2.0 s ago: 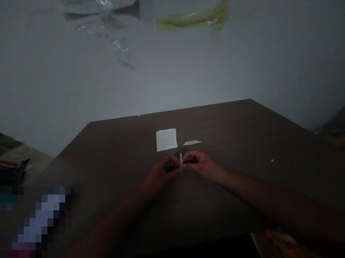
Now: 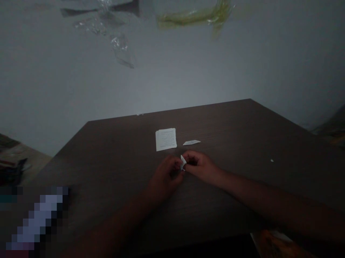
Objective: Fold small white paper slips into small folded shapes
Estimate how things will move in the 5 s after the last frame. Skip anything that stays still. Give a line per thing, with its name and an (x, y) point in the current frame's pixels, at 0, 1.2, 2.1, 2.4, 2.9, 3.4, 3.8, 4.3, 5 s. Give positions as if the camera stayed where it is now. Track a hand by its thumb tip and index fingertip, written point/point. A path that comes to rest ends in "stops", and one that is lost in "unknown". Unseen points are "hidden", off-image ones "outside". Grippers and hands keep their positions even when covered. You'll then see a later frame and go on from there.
folded white paper piece: (191, 143) (191, 143) (191, 143) (191, 143) (191, 143) (189, 145) (187, 150) (183, 155) (181, 154)
left hand: (181, 172)/(182, 168) (179, 170)/(182, 167) (181, 165)/(180, 165) (178, 162)/(178, 166) (177, 160)/(174, 162) stops
right hand: (177, 167)/(181, 164) (182, 167)/(186, 161) (183, 166)/(189, 162) (181, 166)/(189, 162) (194, 146)/(188, 142) (194, 148)/(188, 146) (191, 151)/(192, 153) (188, 156)/(188, 158) (183, 157)/(186, 158)

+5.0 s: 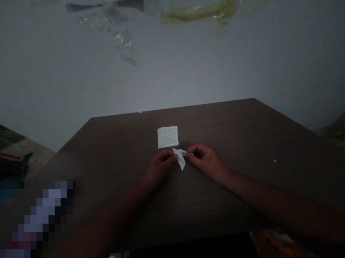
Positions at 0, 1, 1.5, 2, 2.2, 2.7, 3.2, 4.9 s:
right hand: (184, 156)/(187, 156) (183, 158)/(185, 158) (184, 158)/(185, 159) (183, 158)/(185, 158) (184, 158)/(185, 159) (184, 159)/(186, 160) (186, 159)/(186, 161) (182, 163)/(184, 158)

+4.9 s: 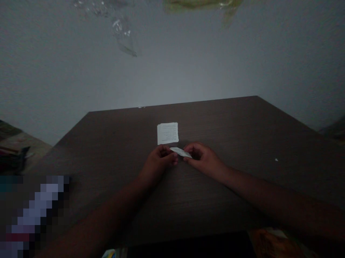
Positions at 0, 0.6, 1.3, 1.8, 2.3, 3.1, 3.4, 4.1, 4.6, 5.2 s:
folded white paper piece: (180, 153) (183, 166) (183, 163) (182, 163) (182, 162) (182, 163) (181, 163) (185, 168) (184, 165) (184, 165)
folded white paper piece: (183, 153) (183, 164) (184, 162) (183, 162) (183, 161) (182, 162) (182, 162) (185, 168) (184, 165) (185, 164)
left hand: (180, 154)/(170, 153) (174, 164)/(179, 160) (177, 167)/(181, 164) (174, 166)/(179, 165) (176, 166)/(179, 168) (176, 164)/(178, 170) (177, 164)/(178, 170) (181, 169)/(186, 171) stops
right hand: (182, 159)/(183, 155) (186, 160)/(185, 160) (186, 166)/(184, 163) (185, 163)/(184, 163) (186, 165)/(187, 166) (185, 165)/(188, 170) (182, 164)/(185, 167) (186, 169)/(185, 171) (188, 165)/(188, 170) (188, 166)/(188, 170)

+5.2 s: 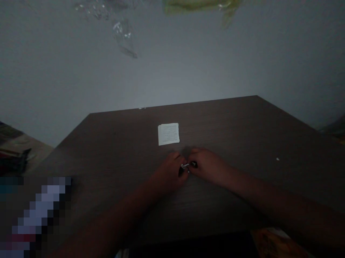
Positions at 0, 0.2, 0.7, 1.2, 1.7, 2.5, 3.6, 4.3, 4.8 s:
folded white paper piece: (185, 166) (186, 166) (186, 166) (184, 159) (187, 144) (191, 140) stops
folded white paper piece: (186, 165) (186, 165) (186, 165) (185, 159) (187, 144) (191, 140) stops
stack of white paper slips: (168, 134) (168, 134) (168, 134) (168, 134) (168, 134) (168, 134) (169, 144) stops
left hand: (184, 171)/(185, 171) (183, 170)/(185, 171) (185, 170)/(187, 170) (178, 165)/(181, 162) (170, 158)/(173, 151) (171, 156)/(172, 146) (167, 156)/(171, 150) (168, 158)/(170, 151) (168, 156)/(171, 155)
right hand: (190, 166)/(189, 170) (189, 167)/(190, 171) (188, 167)/(187, 169) (193, 161)/(187, 161) (193, 149)/(191, 151) (194, 146)/(193, 144) (183, 165)/(177, 159) (188, 154)/(180, 154) (188, 153)/(180, 154)

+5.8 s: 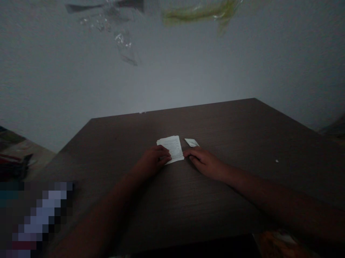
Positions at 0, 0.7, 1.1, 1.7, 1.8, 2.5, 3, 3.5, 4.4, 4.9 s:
single white paper slip: hidden hidden hidden (173, 148) (173, 148) (172, 151) (172, 151) (173, 162) (177, 158) (179, 170)
left hand: (171, 156)/(171, 160) (169, 159)/(169, 159) (166, 157)/(170, 157) (168, 157)/(168, 161) (168, 157)/(167, 161) (170, 153)/(166, 158) (167, 152)/(167, 154) (170, 176)/(168, 176) (174, 170)/(175, 172) (171, 155)/(175, 163)
right hand: (189, 158)/(181, 160) (189, 158)/(181, 159) (188, 159)/(179, 159) (185, 165)/(174, 160) (185, 166)/(174, 161) (185, 164)/(178, 162) (181, 174)/(174, 161) (181, 172)/(174, 160) (184, 166)/(177, 159) (189, 170)/(182, 175)

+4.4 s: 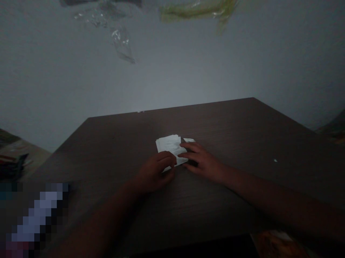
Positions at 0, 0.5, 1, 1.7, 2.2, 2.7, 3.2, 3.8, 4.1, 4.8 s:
stack of white paper slips: (168, 145) (169, 144) (164, 142) stops
single white paper slip: (175, 158) (177, 169) (181, 171) (183, 176) (183, 172) (182, 165) (180, 167) (181, 165) (181, 165) (181, 170)
left hand: (173, 170)/(173, 172) (169, 154)/(173, 162) (166, 154)/(170, 152) (174, 172)/(183, 164) (175, 173)/(181, 168) (175, 172)/(181, 167) (175, 175)/(182, 170) (175, 175)/(181, 170) (175, 175)/(182, 170) (177, 178)/(183, 171)
right hand: (183, 165)/(176, 158) (188, 170)/(181, 174) (192, 176)/(188, 175) (195, 172)/(189, 177) (194, 171)/(192, 176) (193, 165)/(188, 169) (190, 165)/(188, 171) (190, 161)/(190, 162) (190, 162)/(188, 161) (189, 167)/(182, 166)

